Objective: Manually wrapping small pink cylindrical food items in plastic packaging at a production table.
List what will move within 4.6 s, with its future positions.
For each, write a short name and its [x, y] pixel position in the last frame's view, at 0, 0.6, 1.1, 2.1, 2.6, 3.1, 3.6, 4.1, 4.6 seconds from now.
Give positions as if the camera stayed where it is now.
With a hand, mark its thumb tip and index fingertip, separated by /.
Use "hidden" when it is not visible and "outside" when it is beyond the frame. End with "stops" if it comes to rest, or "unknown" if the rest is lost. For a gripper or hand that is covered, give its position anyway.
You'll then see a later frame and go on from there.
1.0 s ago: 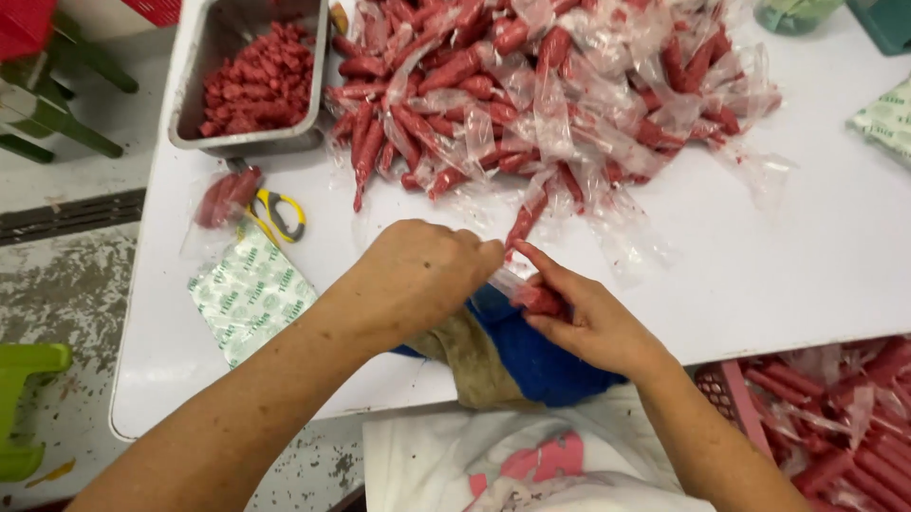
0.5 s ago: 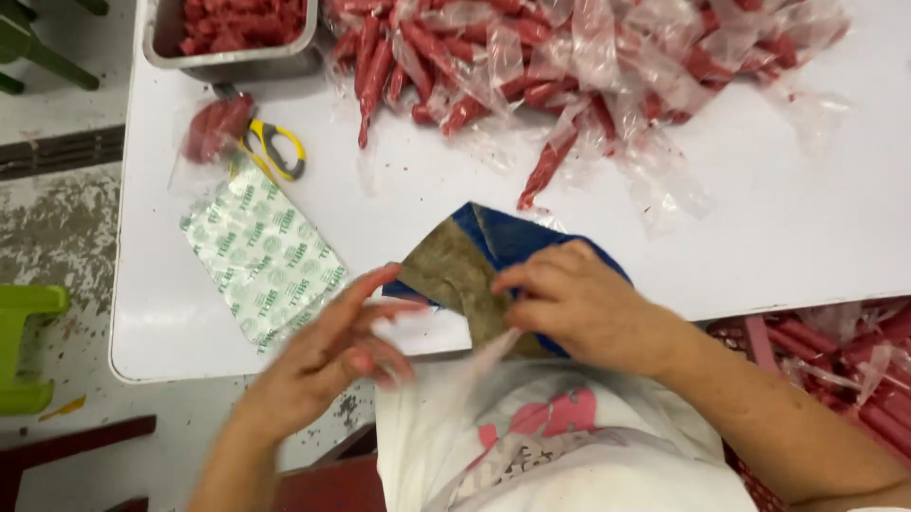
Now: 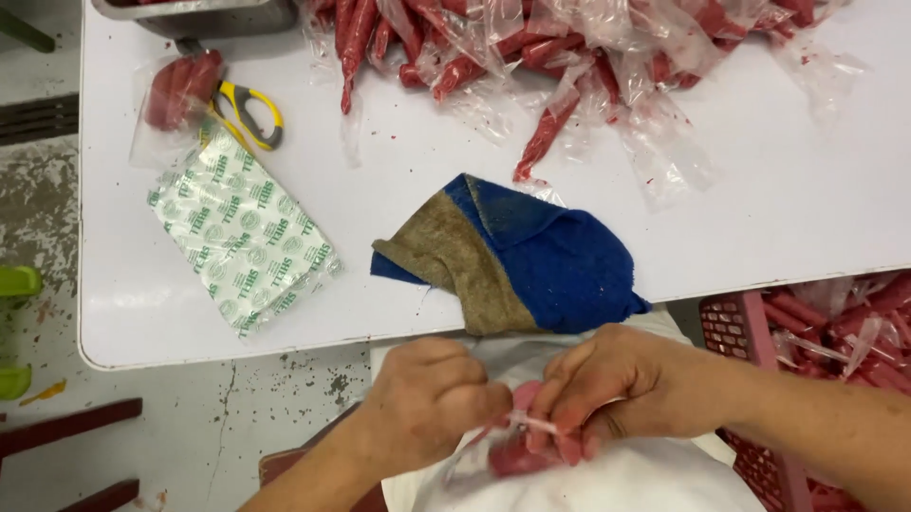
pink sausage in clear plastic wrapper: [524, 452] [492, 262] [518, 299] hidden hidden hidden hidden hidden hidden
pink sausage in clear plastic wrapper: hidden hidden hidden outside [589, 202] [606, 252] [496, 290] [585, 447] [516, 239]
left hand: [499, 406]/[510, 400] [504, 277]/[512, 278] [538, 311]/[512, 276] [462, 46]/[474, 37] [588, 100]/[608, 107] [634, 227]/[632, 230] [422, 351]/[459, 336] [511, 430]/[516, 420] [547, 282]/[523, 309]
right hand: [569, 436]/[554, 440] [532, 278]/[528, 283] [528, 303]/[511, 297] unknown

